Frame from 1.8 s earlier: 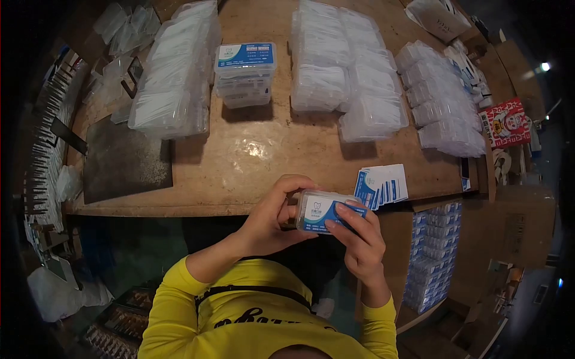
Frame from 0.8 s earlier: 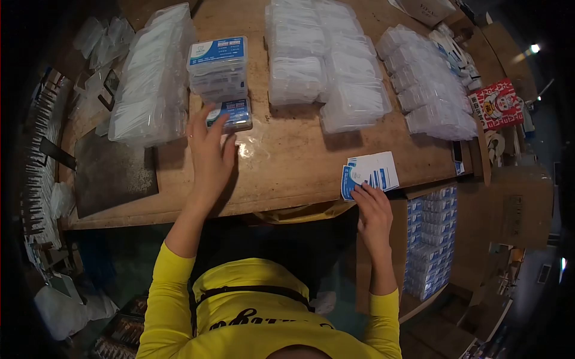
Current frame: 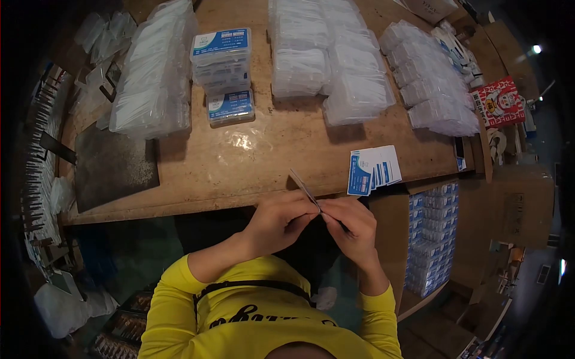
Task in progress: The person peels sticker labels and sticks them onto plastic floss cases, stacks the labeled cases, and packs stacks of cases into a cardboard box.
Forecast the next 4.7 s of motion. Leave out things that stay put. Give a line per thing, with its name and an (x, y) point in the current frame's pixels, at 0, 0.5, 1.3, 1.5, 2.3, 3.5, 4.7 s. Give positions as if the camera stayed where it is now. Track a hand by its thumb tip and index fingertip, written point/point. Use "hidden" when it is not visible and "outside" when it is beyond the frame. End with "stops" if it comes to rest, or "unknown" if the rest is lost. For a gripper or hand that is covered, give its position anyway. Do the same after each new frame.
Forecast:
clear plastic floss case: (300, 65) (300, 65) (307, 65) (307, 68) (319, 190) (229, 103) (229, 103)
blue and white sticker label: (305, 189) (381, 195) (372, 185) (369, 183) (322, 193) (228, 100) (228, 100)
blue and white sticker label: hidden hidden hidden hidden hidden (359, 174) (330, 180)
white label backing paper: hidden (307, 204) (314, 216) (314, 216) (314, 216) (306, 211) hidden
left hand: (308, 216)/(317, 212) (298, 211)/(299, 214) (298, 78)/(291, 51) (303, 83)/(293, 58) (303, 220)/(300, 163) (244, 142)/(244, 121) (323, 211)/(330, 208)
right hand: (326, 213)/(325, 205) (390, 201)/(390, 192) (386, 199)/(380, 195) (383, 200)/(378, 190) (337, 210)/(321, 197) (316, 214)/(320, 208) (335, 205)/(330, 185)

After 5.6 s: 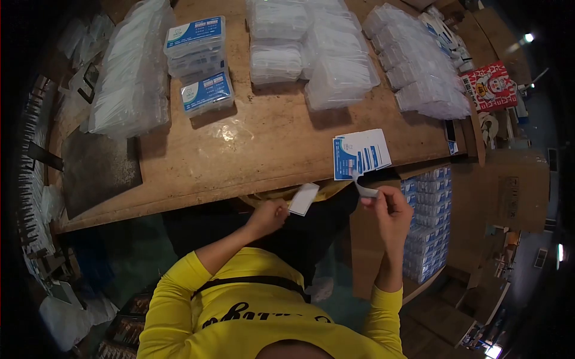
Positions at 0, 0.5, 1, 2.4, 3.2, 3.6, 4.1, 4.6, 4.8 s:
clear plastic floss case: (276, 59) (276, 59) (283, 58) (287, 164) (202, 85) stops
blue and white sticker label: (365, 188) (357, 176) (348, 165) (289, 168) (200, 81) stops
blue and white sticker label: hidden hidden hidden hidden (320, 163) (299, 178) (330, 203) (339, 175) (345, 165)
left hand: (288, 211)/(287, 212) (306, 199)/(321, 168) (268, 70)/(265, 43) (274, 196)/(273, 166) (308, 195)/(316, 194) (301, 198)/(308, 191) (288, 216)/(290, 211) (308, 219)/(319, 199) (287, 85)/(280, 50)
right hand: (376, 195)/(374, 189) (370, 187)/(363, 183) (368, 180)/(360, 173) (307, 198)/(290, 173) (333, 186)/(326, 171) (311, 198)/(315, 184) (348, 202)/(346, 196) (357, 187)/(354, 178) (361, 180)/(354, 171)

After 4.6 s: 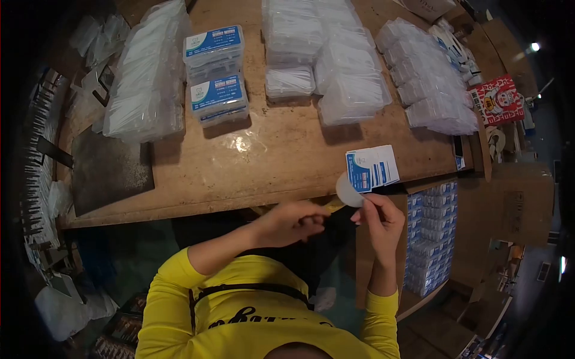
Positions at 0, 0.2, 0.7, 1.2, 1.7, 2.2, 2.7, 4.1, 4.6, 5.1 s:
clear plastic floss case: (290, 81) (296, 81) (302, 147) (317, 203) (314, 202) (222, 86) stops
clear plastic floss case: hidden hidden (289, 86) (289, 86) (289, 86) (289, 86) (289, 86) (289, 86) (294, 86) (316, 191)
blue and white sticker label: (349, 190) (355, 181) (332, 183) (317, 205) (315, 205) (221, 82) stops
blue and white sticker label: hidden hidden hidden hidden hidden (359, 170) (324, 180) (347, 193) (353, 192) (324, 199)
left hand: (317, 232)/(328, 213) (302, 101)/(297, 66) (295, 168)/(291, 141) (306, 230)/(295, 176) (303, 230)/(297, 188) (213, 107)/(210, 86) (320, 218)/(325, 213) (306, 214)/(310, 216) (285, 97)/(277, 69) (295, 215)/(300, 180)
right hand: (365, 203)/(363, 194) (370, 197)/(363, 188) (349, 205)/(341, 191) (327, 225)/(316, 211) (326, 224)/(312, 208) (357, 198)/(361, 177) (332, 203)/(328, 191) (363, 207)/(364, 194) (371, 205)/(365, 199) (338, 220)/(323, 204)

